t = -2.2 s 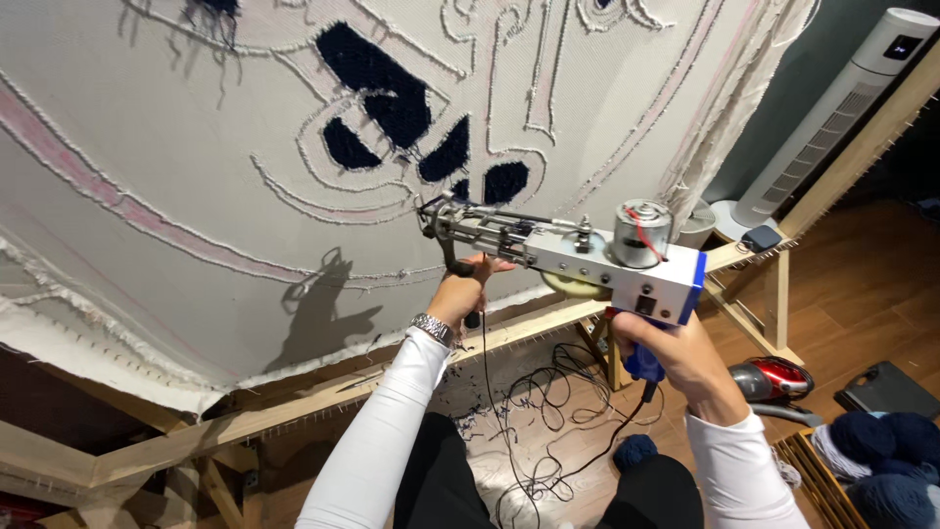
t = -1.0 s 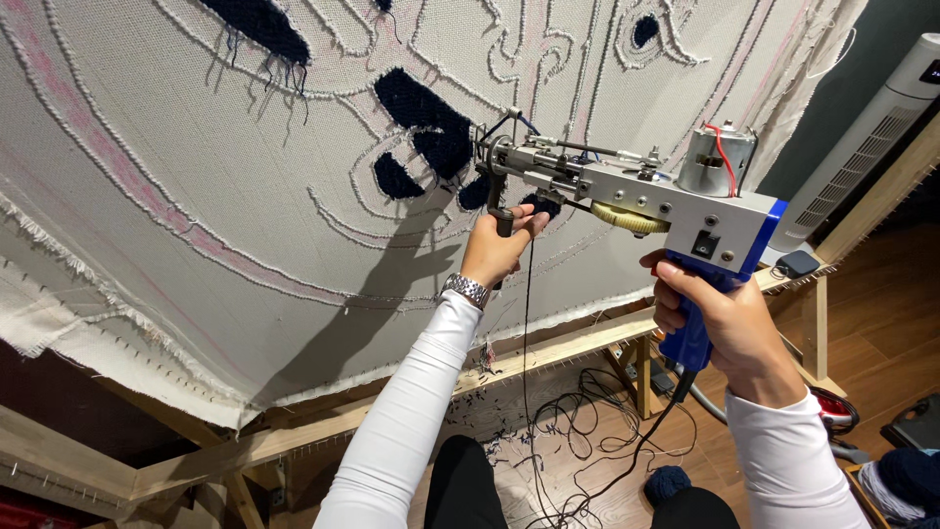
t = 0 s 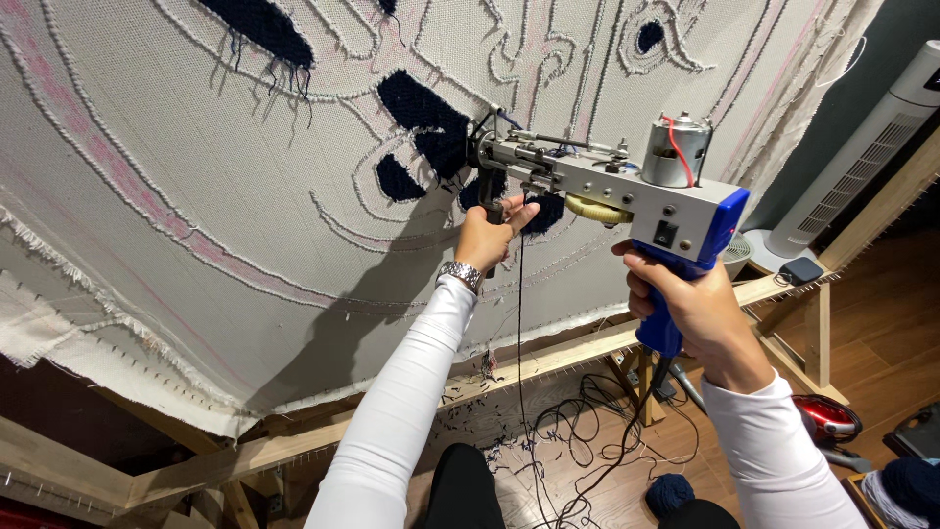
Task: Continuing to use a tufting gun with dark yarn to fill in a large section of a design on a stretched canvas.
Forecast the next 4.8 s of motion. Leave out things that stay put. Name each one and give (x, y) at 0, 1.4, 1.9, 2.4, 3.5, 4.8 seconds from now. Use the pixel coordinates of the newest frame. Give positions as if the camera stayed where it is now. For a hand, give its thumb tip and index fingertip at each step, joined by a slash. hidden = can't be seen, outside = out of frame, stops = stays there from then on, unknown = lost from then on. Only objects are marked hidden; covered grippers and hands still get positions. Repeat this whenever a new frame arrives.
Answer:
silver and blue tufting gun: (623, 197) (659, 212) (708, 229) (657, 233) (604, 203) (655, 204)
left hand: (540, 212)/(522, 204) (554, 216)/(553, 214) (586, 237)/(579, 239) (562, 261)/(557, 252) (544, 221)/(525, 205) (558, 211)/(558, 206)
right hand: (624, 265)/(623, 264) (656, 292)/(647, 275) (712, 308)/(689, 287) (663, 311)/(663, 304) (610, 278)/(607, 273) (655, 282)/(654, 277)

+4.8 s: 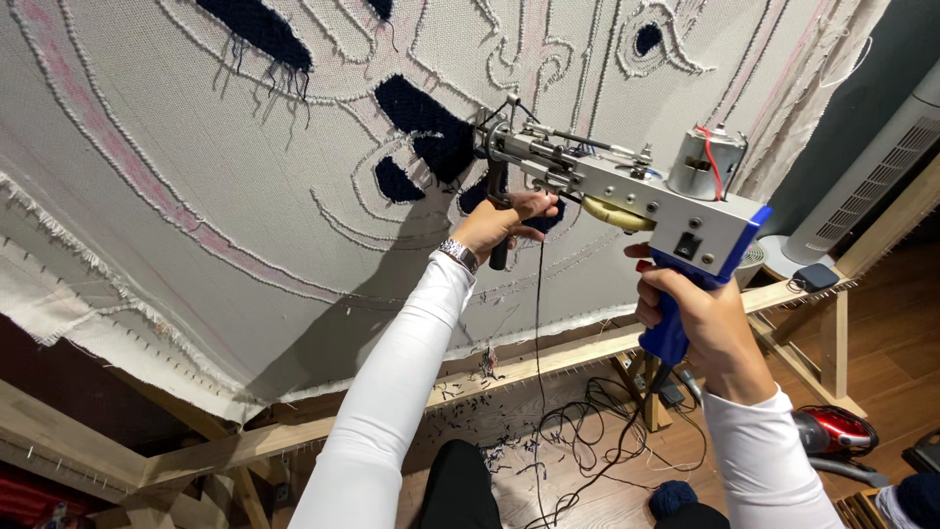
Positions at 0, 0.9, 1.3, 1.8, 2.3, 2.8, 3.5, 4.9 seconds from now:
silver and blue tufting gun: (643, 203) (668, 229) (647, 224) (631, 214) (598, 199) (607, 187) (645, 211) (648, 222)
left hand: (550, 209)/(553, 204) (570, 251)/(571, 246) (560, 252)/(562, 244) (556, 242)/(553, 231) (543, 217)/(531, 202) (544, 203)/(532, 185) (555, 213)/(551, 210) (561, 242)/(561, 245)
right hand: (639, 279)/(638, 274) (673, 308)/(658, 295) (652, 298)/(644, 290) (635, 291)/(630, 275) (600, 268)/(601, 267) (606, 261)/(601, 252) (642, 289)/(636, 273) (652, 293)/(646, 283)

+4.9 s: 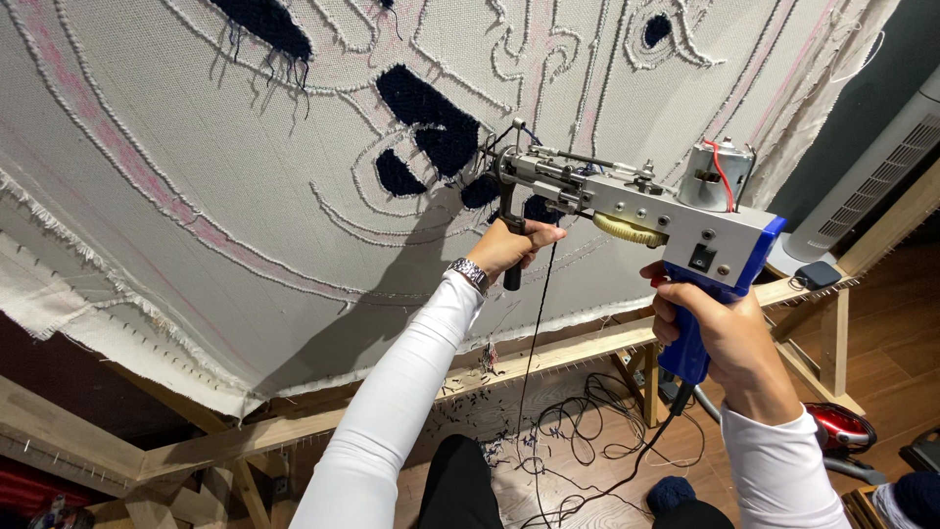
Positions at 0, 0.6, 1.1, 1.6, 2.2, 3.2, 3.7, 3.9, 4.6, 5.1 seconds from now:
silver and blue tufting gun: (655, 219) (608, 195) (612, 184) (620, 179) (694, 219) (743, 246) (710, 245) (697, 241) (660, 223) (638, 210)
left hand: (565, 239)/(565, 241) (546, 210)/(540, 201) (548, 198)/(535, 187) (553, 185)/(540, 174) (582, 214)/(584, 198) (608, 257)/(599, 256) (556, 271)/(557, 277) (548, 274)/(545, 276) (571, 241)/(565, 224) (561, 232)/(559, 220)
right hand: (659, 293)/(653, 282) (608, 268)/(608, 264) (612, 262)/(608, 256) (618, 257)/(613, 249) (691, 299)/(670, 283) (746, 330)/(743, 320) (717, 323)/(700, 306) (705, 319)/(684, 304) (666, 294)/(650, 287) (642, 281)/(642, 272)

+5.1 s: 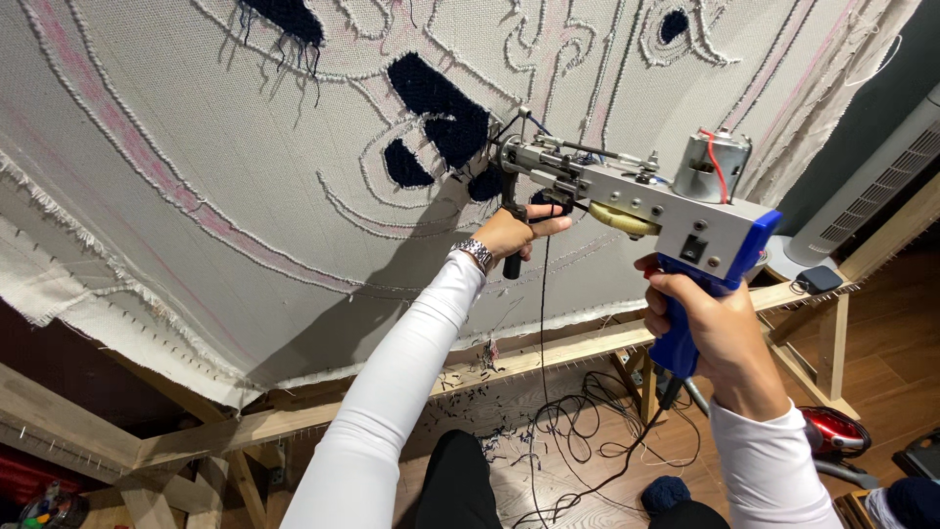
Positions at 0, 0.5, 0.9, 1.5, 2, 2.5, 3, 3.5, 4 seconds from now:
silver and blue tufting gun: (649, 209) (620, 191) (629, 182) (661, 195) (718, 224) (705, 225) (673, 215) (658, 207) (618, 194)
left hand: (570, 229)/(567, 218) (560, 206)/(546, 191) (565, 195)/(549, 180) (573, 206)/(571, 193) (595, 223)/(611, 222) (588, 250)/(584, 250) (581, 248)/(572, 241) (574, 240)/(568, 236) (566, 199)/(562, 194)
right hand: (653, 281)/(653, 272) (619, 268)/(616, 263) (627, 262)/(621, 256) (653, 275)/(646, 261) (719, 309)/(693, 284) (708, 308)/(683, 294) (679, 292)/(660, 285) (660, 283)/(649, 274) (617, 270)/(613, 263)

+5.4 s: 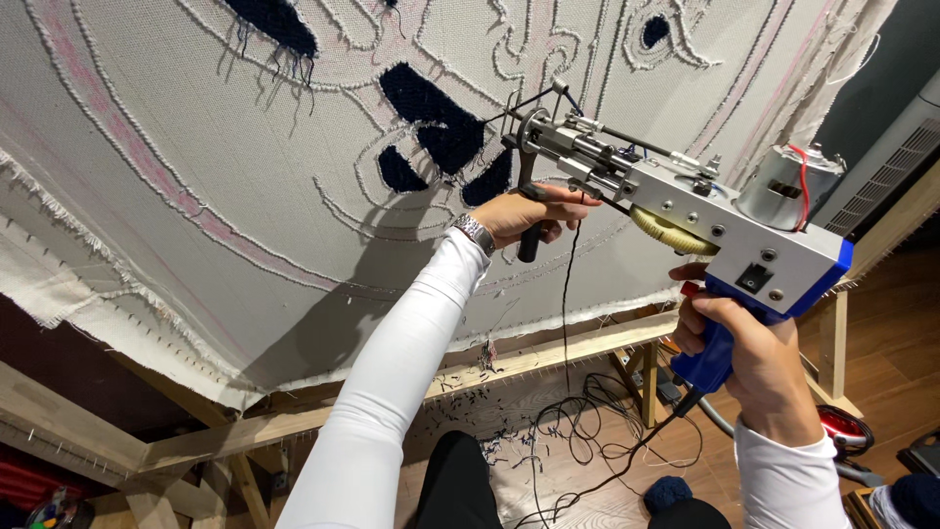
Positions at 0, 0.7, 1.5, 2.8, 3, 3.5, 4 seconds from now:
silver and blue tufting gun: (699, 223) (715, 228) (670, 217) (600, 190) (607, 186) (622, 182) (668, 207)
left hand: (586, 221)/(601, 209) (573, 259)/(566, 253) (575, 241)/(575, 248) (547, 189)/(555, 193) (551, 187)/(557, 187) (554, 191)/(555, 186) (568, 214)/(578, 214)
right hand: (697, 304)/(675, 285) (714, 313)/(714, 301) (674, 294)/(655, 286) (600, 263)/(597, 258) (606, 267)/(601, 259) (614, 259)/(610, 250) (667, 288)/(648, 270)

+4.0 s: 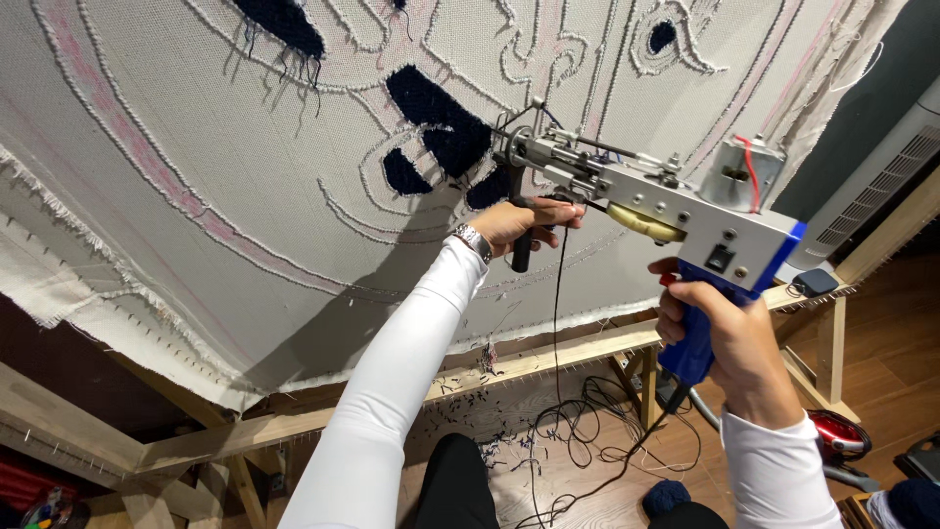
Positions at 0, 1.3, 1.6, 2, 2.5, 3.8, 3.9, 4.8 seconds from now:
silver and blue tufting gun: (673, 212) (655, 208) (621, 186) (603, 187) (615, 176) (674, 225) (669, 223) (607, 191)
left hand: (572, 218)/(582, 217) (573, 229)/(576, 232) (563, 205)/(565, 207) (555, 190)/(559, 195) (554, 184)/(553, 184) (582, 236)/(586, 238) (579, 236)/(583, 238) (559, 192)/(566, 197)
right hand: (672, 292)/(653, 275) (655, 283)/(646, 279) (618, 265)/(614, 257) (605, 260)/(601, 255) (614, 257)/(609, 251) (676, 302)/(661, 293) (672, 299)/(658, 292) (614, 269)/(614, 258)

